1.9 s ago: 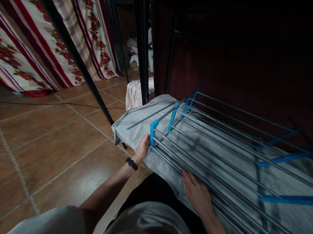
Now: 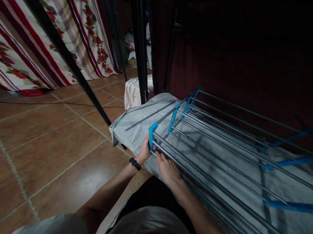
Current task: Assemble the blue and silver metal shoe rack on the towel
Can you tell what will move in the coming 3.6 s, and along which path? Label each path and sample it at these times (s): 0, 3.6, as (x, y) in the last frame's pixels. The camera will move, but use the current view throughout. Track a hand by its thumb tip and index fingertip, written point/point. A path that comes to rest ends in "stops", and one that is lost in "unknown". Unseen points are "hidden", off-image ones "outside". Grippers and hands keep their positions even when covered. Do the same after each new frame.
blue and silver shoe rack: (223, 151) (235, 165)
right hand: (161, 161)/(156, 152) (165, 166)/(161, 155)

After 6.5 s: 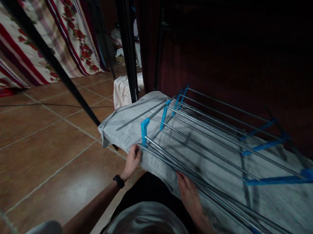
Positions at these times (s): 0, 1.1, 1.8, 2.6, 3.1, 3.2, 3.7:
blue and silver shoe rack: (213, 146) (213, 146) (213, 146) (213, 145) (212, 145) (212, 145) (217, 142)
silver metal rod: (191, 179) (203, 173) (201, 165) stops
left hand: (140, 151)/(140, 148) (142, 143)/(140, 138) (142, 134)/(138, 128) (144, 135)/(142, 127) (144, 135)/(142, 127) (144, 135)/(142, 127) (135, 126)/(136, 118)
right hand: (184, 187)/(176, 176) (206, 179)/(198, 164) (208, 176)/(198, 161) (209, 176)/(200, 161) (208, 177)/(199, 161) (207, 177)/(199, 161) (219, 172)/(215, 154)

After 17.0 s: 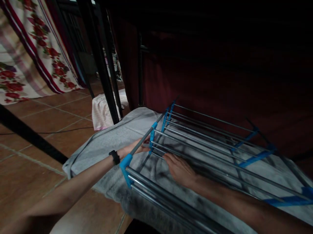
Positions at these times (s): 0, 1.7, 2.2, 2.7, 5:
blue and silver shoe rack: (205, 162) (196, 152) (196, 152) (198, 153) (199, 155)
silver metal rod: (198, 171) (192, 156) stops
right hand: (171, 165)/(162, 157) (158, 143)/(153, 142) (158, 143)/(154, 143) (156, 143)/(153, 143) (162, 145)/(163, 147)

